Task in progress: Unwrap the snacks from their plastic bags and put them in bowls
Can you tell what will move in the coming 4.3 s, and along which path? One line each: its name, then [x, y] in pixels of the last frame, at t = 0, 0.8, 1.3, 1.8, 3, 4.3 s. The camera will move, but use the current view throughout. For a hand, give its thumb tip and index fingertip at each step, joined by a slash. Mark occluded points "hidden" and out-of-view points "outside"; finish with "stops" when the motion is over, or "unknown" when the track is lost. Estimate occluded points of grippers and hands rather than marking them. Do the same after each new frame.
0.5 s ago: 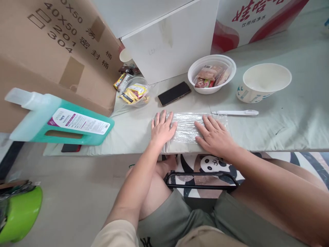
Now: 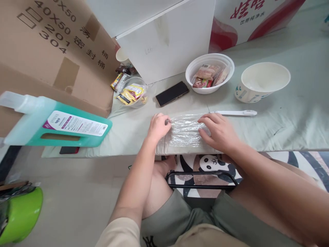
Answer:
clear plastic bag: [187, 130] [189, 122] [191, 119] [194, 122] [192, 116] [192, 112]
left hand: [167, 124]/[171, 121] [176, 117]/[180, 115] [184, 120]/[186, 116] [179, 115]/[179, 117] [185, 117]/[185, 108] [180, 113]/[178, 111]
right hand: [201, 128]/[197, 124] [196, 116]/[198, 114] [200, 115]/[197, 116] [203, 109]/[203, 114] [198, 115]/[206, 114] [213, 109]/[209, 108]

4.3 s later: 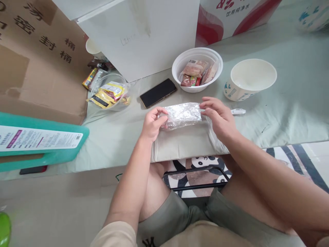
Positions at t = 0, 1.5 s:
clear plastic bag: [182, 115] [193, 116]
left hand: [169, 116]/[166, 114] [197, 120]/[186, 105]
right hand: [205, 111]/[200, 110] [200, 119]/[196, 107]

